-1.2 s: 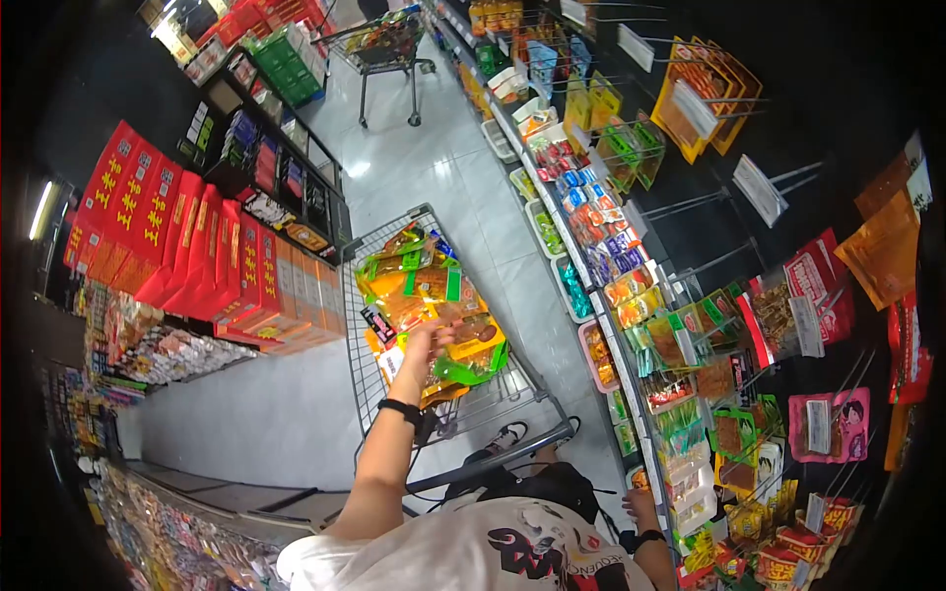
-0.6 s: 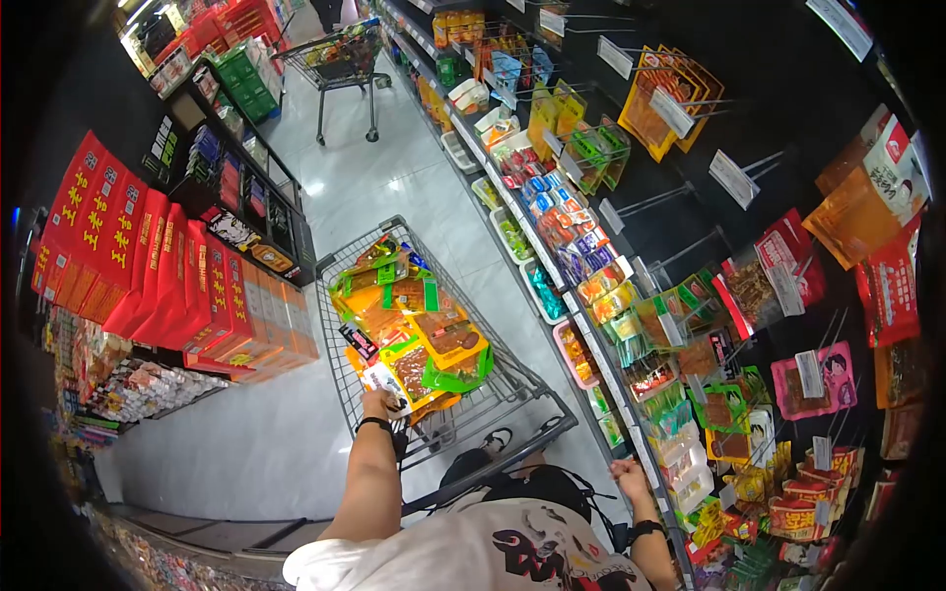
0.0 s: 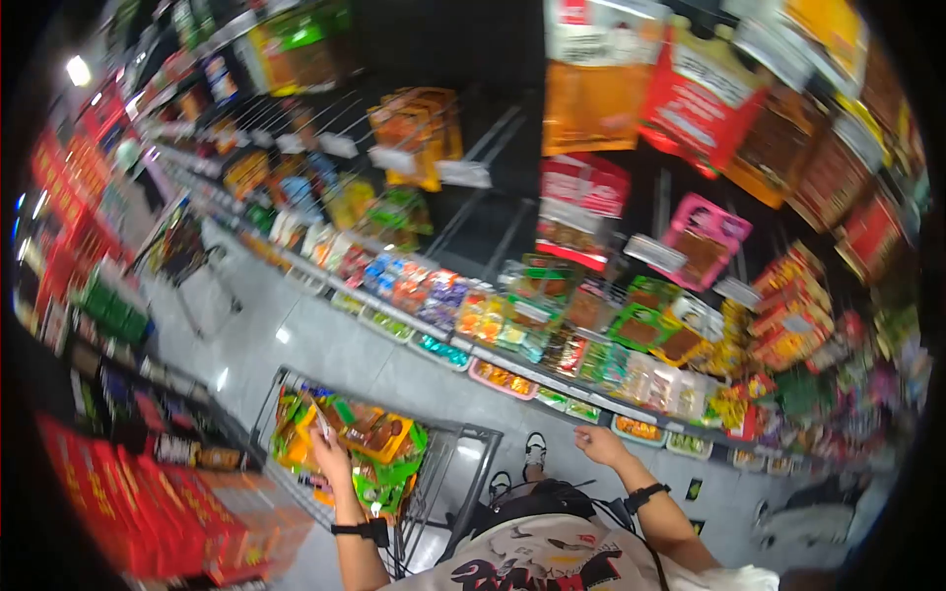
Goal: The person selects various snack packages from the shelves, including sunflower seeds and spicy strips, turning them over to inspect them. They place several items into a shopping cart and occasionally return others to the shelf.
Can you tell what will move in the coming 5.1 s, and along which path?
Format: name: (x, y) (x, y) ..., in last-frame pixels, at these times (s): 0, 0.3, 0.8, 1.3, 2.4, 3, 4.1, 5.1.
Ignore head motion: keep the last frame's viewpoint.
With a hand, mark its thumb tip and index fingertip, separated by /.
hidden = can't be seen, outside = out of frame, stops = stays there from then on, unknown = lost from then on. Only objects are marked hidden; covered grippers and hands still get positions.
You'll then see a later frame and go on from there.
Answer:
yellow and white snack packet: (321, 423) (500, 373) (634, 454) (640, 464) (680, 417) (681, 401) (672, 375) (683, 337)
left hand: (332, 432)/(329, 435) (460, 426)/(455, 422) (570, 426)/(570, 402) (610, 461)/(619, 443) (663, 417)/(660, 410) (669, 399)/(667, 394) (590, 430)/(592, 426) (345, 475)/(349, 471)
right hand: (576, 443)/(577, 431) (579, 442)/(598, 398) (647, 472)/(645, 466) (648, 483)/(644, 471) (700, 419)/(688, 418) (702, 400)/(691, 399) (705, 361)/(695, 363) (643, 438)/(641, 439)

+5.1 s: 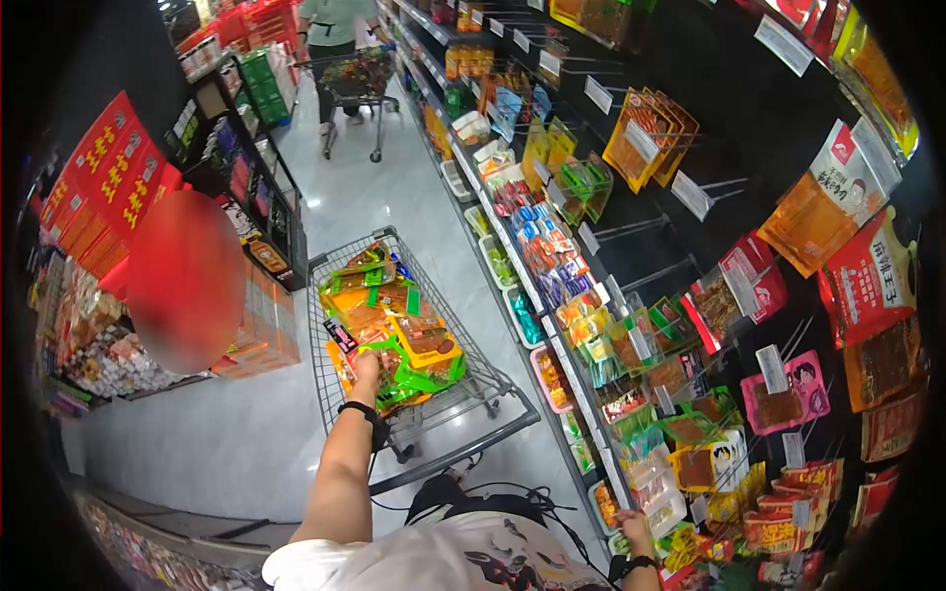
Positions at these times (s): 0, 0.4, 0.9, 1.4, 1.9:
green snack packet: (393, 375) (390, 366) (398, 362) (555, 370) (663, 471)
left hand: (380, 350)/(386, 350) (405, 366)/(405, 368) (389, 347)/(390, 337) (530, 386)/(540, 359) (619, 483)/(637, 461)
right hand: (619, 514)/(616, 514) (606, 518)/(605, 517) (592, 515)/(590, 513) (621, 482)/(608, 477) (683, 486)/(680, 471)

